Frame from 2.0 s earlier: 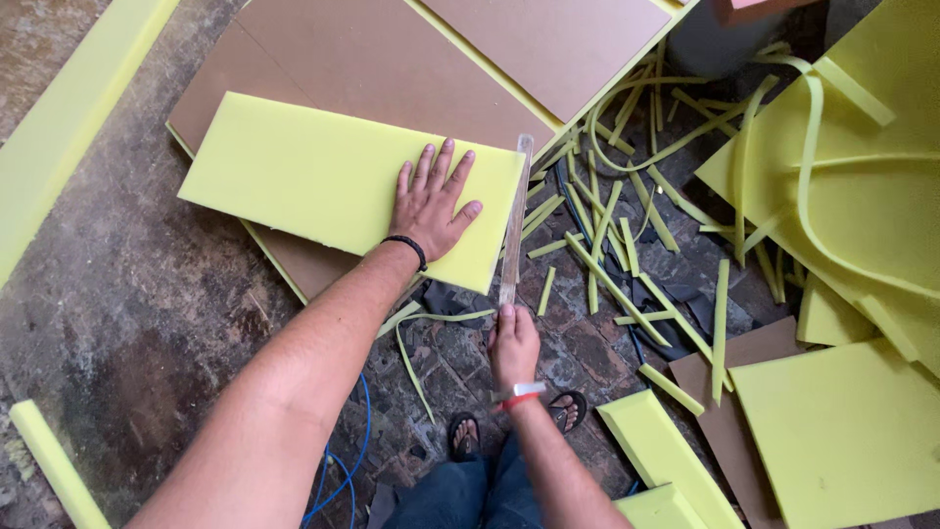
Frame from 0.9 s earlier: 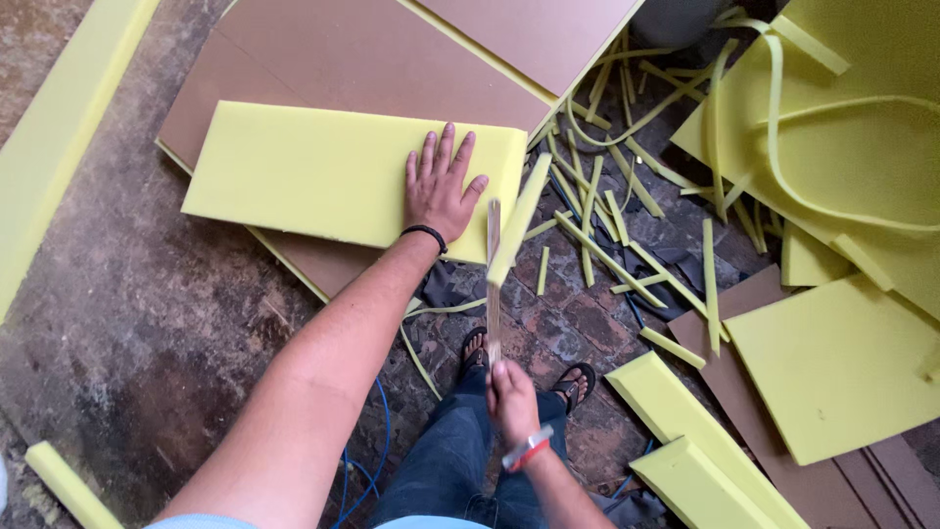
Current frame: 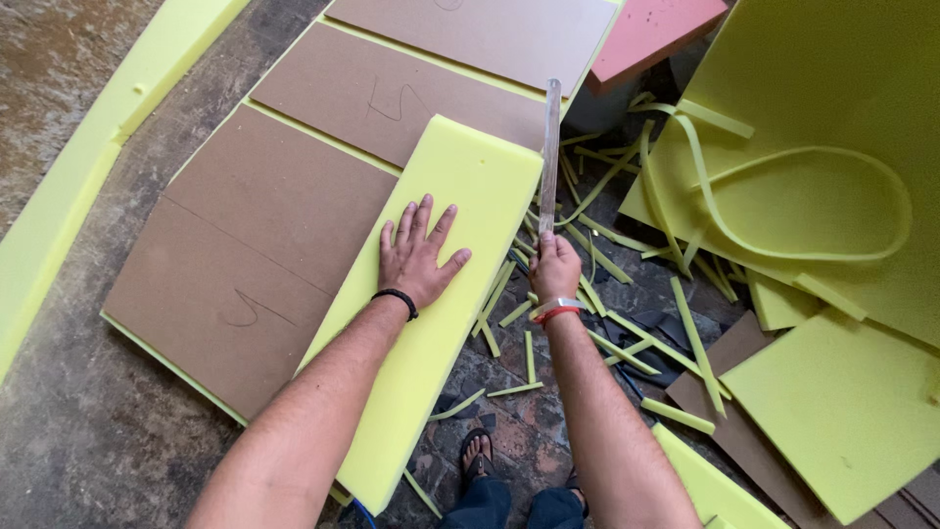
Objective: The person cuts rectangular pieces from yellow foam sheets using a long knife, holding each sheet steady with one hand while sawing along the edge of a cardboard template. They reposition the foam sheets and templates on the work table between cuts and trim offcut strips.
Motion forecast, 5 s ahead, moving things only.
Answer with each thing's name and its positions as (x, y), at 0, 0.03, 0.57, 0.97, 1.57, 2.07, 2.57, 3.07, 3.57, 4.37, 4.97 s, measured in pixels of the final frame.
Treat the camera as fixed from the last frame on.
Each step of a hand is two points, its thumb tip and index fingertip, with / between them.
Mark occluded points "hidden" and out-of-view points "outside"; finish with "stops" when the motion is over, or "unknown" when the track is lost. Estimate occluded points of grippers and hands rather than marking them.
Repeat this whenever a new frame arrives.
long knife: (549, 162) (550, 156) (503, 230) (483, 268) (464, 348) (456, 338) (442, 344) (422, 419) (587, 370) (501, 317) (471, 352)
rectangular yellow foam panel: (419, 301) (416, 302) (422, 283) (426, 275) (437, 273) (434, 261) (424, 266) (433, 266) (367, 321) (340, 301) (344, 298)
long yellow foam strip: hidden hidden hidden hidden hidden hidden hidden (477, 304) (633, 273) (644, 312) (644, 312)
left hand: (466, 254)/(451, 208) (465, 254)/(450, 208) (459, 244)/(441, 199) (456, 239)/(440, 196) (434, 235)/(433, 194) (421, 320)/(421, 279) (420, 309)/(423, 272) (425, 308)/(429, 270) (433, 363)/(400, 320) (475, 288)/(459, 255) (471, 278)/(462, 250)
right hand: (546, 231)/(534, 248) (543, 234)/(530, 250) (498, 304)/(486, 319) (481, 344)/(469, 356) (463, 418)/(453, 436) (457, 427)/(445, 439) (430, 463)/(420, 483) (411, 511)/(399, 528) (544, 450)/(529, 456) (485, 401)/(471, 416) (456, 437)/(443, 456)

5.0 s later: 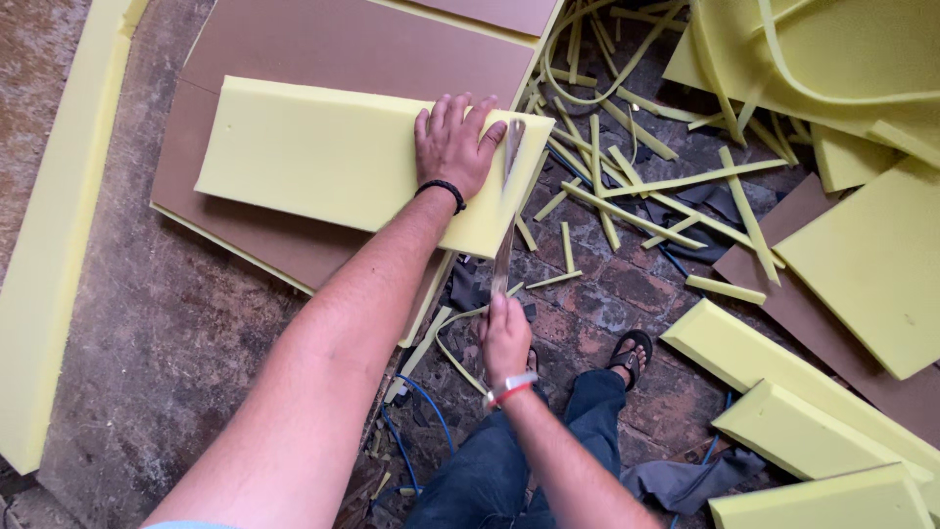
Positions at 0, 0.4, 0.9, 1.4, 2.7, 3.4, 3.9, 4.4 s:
long knife: (508, 213) (502, 256) (545, 63) (541, 77) (492, 152) (488, 234) (474, 240) (619, 247)
rectangular yellow foam panel: (370, 162) (367, 179) (423, 261) (443, 227) (442, 162) (444, 134) (448, 123) (464, 120)
short yellow foam strip: (524, 179) (545, 226) (695, 200) stops
long yellow foam strip: hidden hidden hidden hidden hidden (496, 145) (496, 145) (677, 141)
left hand: (502, 125)/(489, 100) (501, 124)/(480, 104) (458, 181)/(435, 120) (470, 138)/(441, 79) (450, 258)/(430, 210) (460, 211)/(446, 167) (448, 190)/(448, 156) (435, 246)/(351, 202)
right hand: (499, 297)/(487, 317) (489, 339)/(475, 357) (547, 154)/(535, 178) (539, 180)/(526, 198) (507, 248)/(502, 270) (495, 317)/(489, 335) (482, 346)/(474, 366) (609, 333)/(595, 346)

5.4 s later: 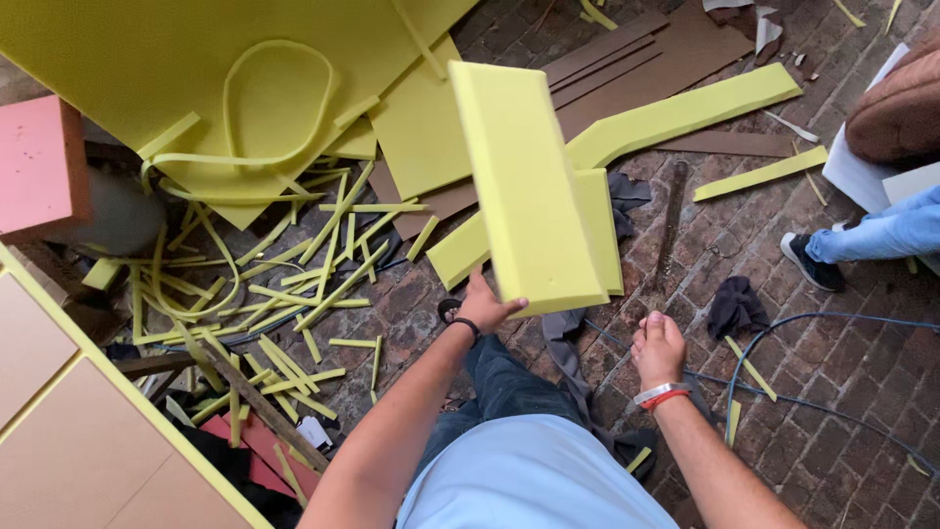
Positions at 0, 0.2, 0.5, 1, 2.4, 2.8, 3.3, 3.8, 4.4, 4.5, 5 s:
long knife: (668, 240) (652, 244) (470, 217) (129, 375) outside (23, 447) (130, 310) outside outside outside outside
rectangular yellow foam panel: (526, 188) (574, 213) (574, 213) hidden hidden hidden hidden hidden hidden hidden hidden
left hand: (525, 295)/(480, 265) (485, 352)/(475, 333) (311, 374)/(308, 363) outside (78, 487)/outside (78, 482)/outside outside outside outside outside outside
right hand: (655, 312)/(641, 324) (645, 312)/(632, 325) (505, 273)/(503, 286) (224, 367)/(234, 375) outside (81, 399)/(42, 424) (201, 264)/(155, 273) outside outside outside outside

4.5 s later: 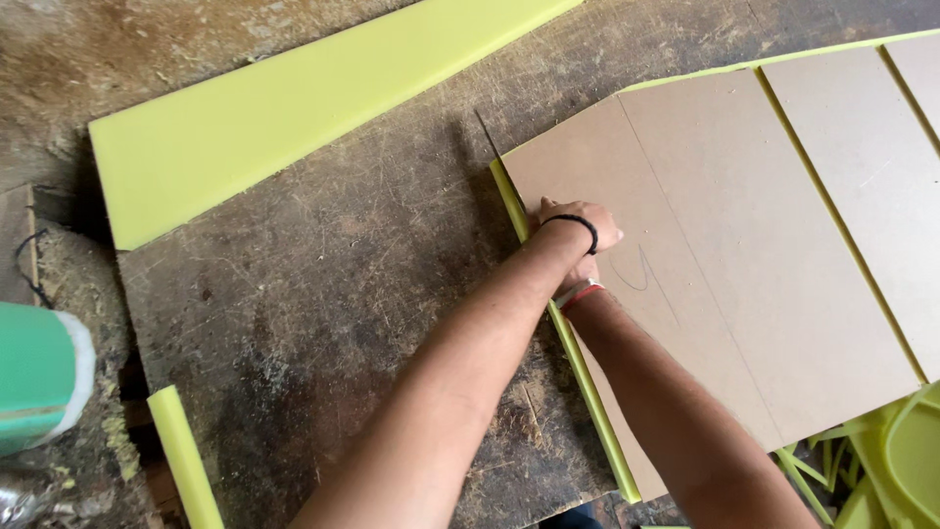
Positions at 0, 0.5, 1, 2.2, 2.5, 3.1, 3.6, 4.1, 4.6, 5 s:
long knife: (499, 159) (568, 332) (639, 510) outside outside (824, 477) (731, 407) (681, 381) (628, 252) (630, 362)
foam-backed board marked 4: (702, 272) (702, 272) (702, 272) (702, 272) (705, 285) (534, 335) (476, 378) (476, 389) (470, 379) (467, 379)
thick long yellow foam strip: (566, 335) (566, 335) (566, 335) (877, 394) (773, 416) stops
pointed yellow foam strip: hidden hidden hidden hidden hidden (717, 206) (627, 243) (662, 329) (644, 313) (644, 313)
short yellow foam strip: hidden hidden hidden hidden hidden hidden (662, 345) (625, 454) (621, 461) (621, 461)
left hand: (619, 228)/(594, 216) (618, 248)/(599, 237) (588, 278)/(577, 207) outside/(872, 499) (706, 392)/(691, 400) (444, 438)/(434, 428) (663, 416)/(656, 369) (618, 439)/(627, 391) (607, 436)/(586, 329) (608, 434)/(587, 330)
right hand: (523, 249)/(523, 228) (559, 321)/(553, 287) outside outside outside outside (710, 509)/(716, 490) (687, 466)/(697, 440) (629, 317)/(634, 284) (627, 405)/(633, 369)

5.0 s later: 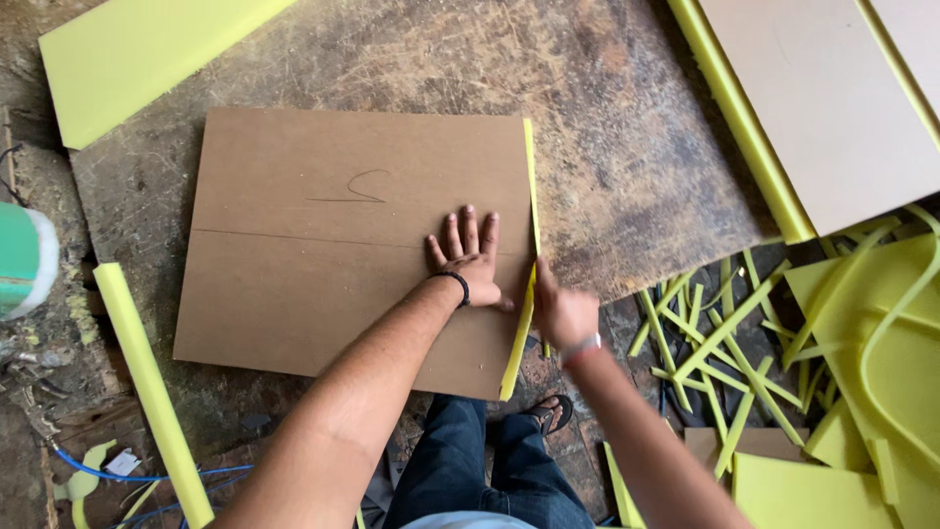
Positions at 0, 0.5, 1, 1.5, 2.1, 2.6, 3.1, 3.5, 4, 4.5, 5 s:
long knife: (536, 242) (634, 265) (544, 225) (516, 410) (597, 253) (682, 321) (694, 349) (590, 338) (610, 340) (707, 430) (641, 421)
foam-backed board marked 4: (357, 247) (363, 247) (368, 250) (371, 257) (363, 257) (361, 256) (387, 232) (397, 231) (277, 27) (502, 206) (511, 205)
pointed yellow foam strip: (532, 188) (650, 170) (629, 185) (629, 185) (629, 185) (753, 239) (861, 360) stops
short yellow foam strip: (519, 335) (519, 335) (519, 335) (535, 324) hidden hidden hidden hidden hidden hidden hidden
left hand: (509, 310)/(491, 211) (508, 302)/(490, 206) (512, 299)/(493, 209) (517, 297)/(504, 211) (523, 294)/(507, 209) (514, 287)/(510, 216) (299, 271)/(209, 259) (243, 272)/(247, 267) outside (548, 358)/(557, 298) (542, 322)/(542, 310)
right hand: (534, 285)/(538, 249) (612, 342)/(632, 314) (523, 309)/(541, 276) (506, 499)/(521, 465) (588, 309)/(587, 300) (653, 378)/(648, 365) (669, 387)/(659, 381) (573, 368)/(570, 363) (590, 372)/(584, 364) (658, 471)/(655, 459) (604, 477)/(603, 463)

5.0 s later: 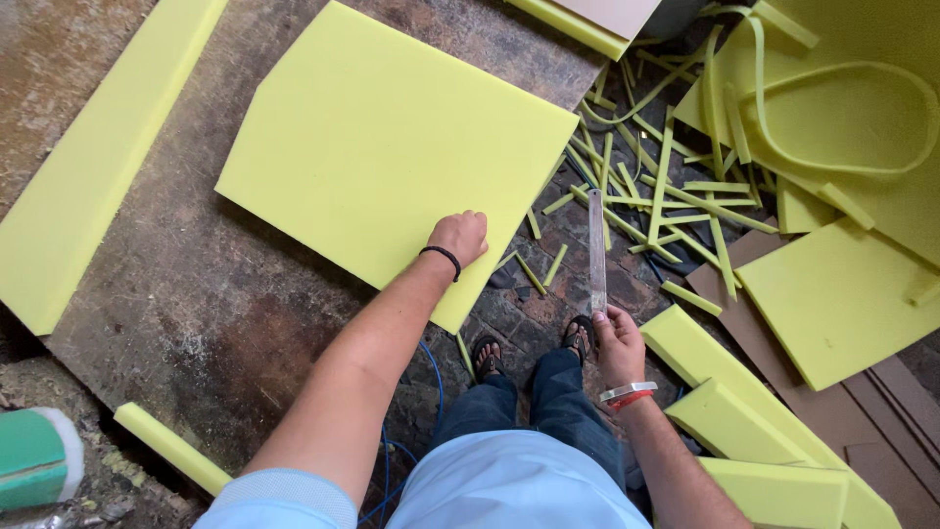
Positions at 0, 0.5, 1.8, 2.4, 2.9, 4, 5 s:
long knife: (598, 254) (607, 230) (532, 183) (490, 278) (461, 348) (610, 267) (582, 133)
foam-backed board marked 4: (397, 154) (402, 165) (409, 158) (413, 160) hidden (409, 202) (426, 211)
left hand: (483, 233)/(478, 226) (522, 229)/(520, 203) (522, 173)/(519, 133) (527, 148)/(510, 105) unknown
right hand: (599, 312)/(595, 306) (603, 297)/(590, 302) (523, 246)/(513, 254) (486, 330)/(476, 338) (457, 389)/(447, 397) (581, 334)/(570, 340) (560, 221)/(548, 230)

